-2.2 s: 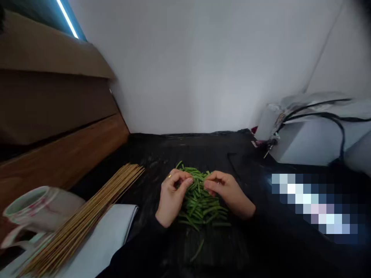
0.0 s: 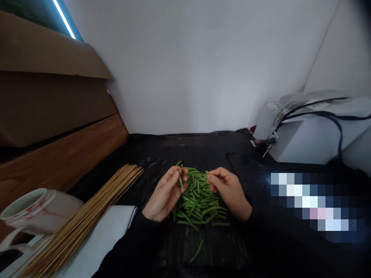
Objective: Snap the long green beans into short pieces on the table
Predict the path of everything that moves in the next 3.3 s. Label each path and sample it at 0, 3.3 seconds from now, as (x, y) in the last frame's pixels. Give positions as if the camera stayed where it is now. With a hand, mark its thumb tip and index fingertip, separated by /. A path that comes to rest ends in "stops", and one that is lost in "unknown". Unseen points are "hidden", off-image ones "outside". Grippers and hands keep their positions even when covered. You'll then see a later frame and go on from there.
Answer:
left hand: (182, 172)/(182, 173) (199, 252)/(212, 259)
right hand: (207, 176)/(208, 179) (203, 186)/(200, 194)

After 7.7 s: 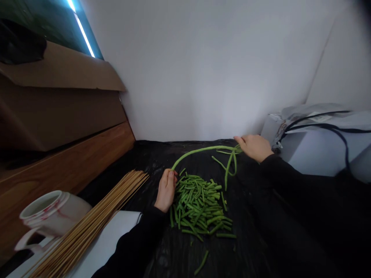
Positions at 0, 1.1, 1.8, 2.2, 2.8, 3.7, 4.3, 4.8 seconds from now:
long green beans: (212, 148) (224, 173) (223, 176) (221, 177) (222, 179) (226, 177) (225, 178) (228, 180)
left hand: (174, 170)/(177, 175) (184, 178)/(190, 177) (196, 190)/(197, 185) (192, 187)/(193, 186) (191, 185)/(190, 187) (173, 170)/(175, 173) (195, 184)/(193, 189) (204, 198)/(203, 205)
right hand: (235, 139)/(239, 147) (224, 171)/(222, 173) (214, 178)/(210, 179) (214, 179)/(212, 179) (212, 181)/(210, 181) (215, 177)/(215, 182) (213, 179)/(212, 183) (213, 191)/(212, 199)

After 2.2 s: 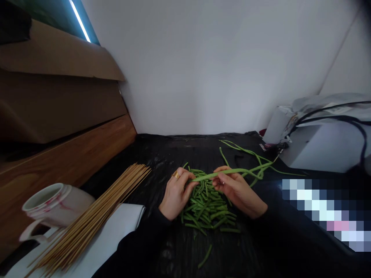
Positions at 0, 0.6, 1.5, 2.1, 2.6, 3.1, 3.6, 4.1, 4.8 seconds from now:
long green beans: (226, 172) (228, 174) (232, 172) (231, 173) (235, 175) (236, 176) (235, 174) (233, 176) (235, 182)
left hand: (195, 181)/(196, 181) (194, 179)/(194, 181) (175, 164)/(178, 167) (198, 179)/(197, 183) (208, 193)/(207, 200) (209, 190)/(211, 195) (212, 197)/(208, 201) (203, 185)/(202, 187) (196, 177)/(196, 180)
right hand: (218, 174)/(216, 174) (217, 176)/(214, 176) (220, 172)/(220, 177) (218, 174)/(217, 178) (219, 186)/(217, 195) (212, 188)/(221, 199) (214, 179)/(219, 188) (217, 176)/(218, 179) (208, 185)/(209, 184)

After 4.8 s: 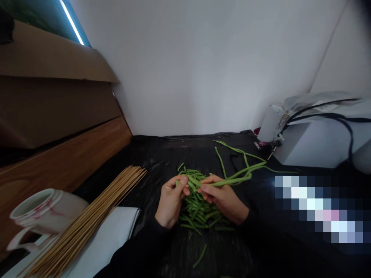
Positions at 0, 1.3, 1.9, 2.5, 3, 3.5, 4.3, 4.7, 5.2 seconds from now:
long green beans: (227, 181) (227, 174) (226, 175) (226, 182) (227, 181) (227, 179) (224, 176) (224, 182) (226, 180)
left hand: (189, 178)/(190, 181) (198, 193)/(197, 204) (204, 195)/(202, 196) (188, 177)/(188, 180) (183, 175)/(183, 181) (201, 195)/(197, 198) (201, 194)/(199, 195) (190, 179)/(190, 183) (177, 171)/(180, 178)
right hand: (202, 185)/(203, 185) (210, 178)/(212, 181) (211, 177)/(215, 183) (204, 184)/(204, 183) (204, 182)/(207, 189) (206, 181)/(208, 185) (209, 179)/(211, 182) (204, 184)/(206, 187) (205, 183)/(208, 188)

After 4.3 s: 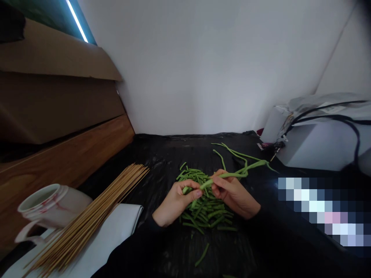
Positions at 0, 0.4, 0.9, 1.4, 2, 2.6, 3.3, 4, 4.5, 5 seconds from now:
long green beans: (228, 175) (229, 181) (230, 180) (230, 176) (230, 174) (231, 176) (230, 179) (231, 175) (230, 179) (236, 175)
left hand: (205, 193)/(203, 194) (194, 178)/(194, 182) (181, 169)/(184, 176) (200, 187)/(199, 184) (206, 196)/(205, 200) (202, 184)/(196, 187) (188, 173)/(186, 174) (196, 180)/(199, 177) (193, 180)/(193, 185) (208, 210)/(217, 212)
right hand: (213, 178)/(215, 181) (208, 182)/(210, 186) (209, 182)/(212, 187) (213, 178)/(214, 180) (213, 178)/(213, 181) (212, 181)/(212, 180) (209, 183)/(207, 180) (218, 174)/(215, 174) (211, 182)/(208, 179) (213, 177)/(209, 175)

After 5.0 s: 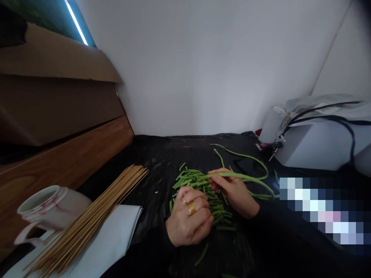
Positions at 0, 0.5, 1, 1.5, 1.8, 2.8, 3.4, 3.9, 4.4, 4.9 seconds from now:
long green beans: (234, 175) (234, 171) (233, 175) (233, 179) (232, 176) (233, 174) (233, 177) (229, 169) (206, 158) (225, 164)
left hand: (206, 210)/(215, 212) (203, 189)/(205, 183) (204, 191)/(202, 193) (196, 181)/(194, 180) (177, 169)/(178, 172) (205, 195)/(204, 200) (212, 203)/(206, 192) (206, 197)/(207, 205) (211, 206)/(208, 206) (204, 190)/(204, 193)
right hand: (211, 177)/(208, 175) (216, 174)/(214, 173) (211, 180)/(209, 179) (209, 180)/(209, 180) (213, 177)/(212, 177) (212, 185)/(210, 191) (201, 193)/(209, 202) (213, 177)/(211, 180) (209, 180)/(217, 188) (212, 178)/(216, 181)

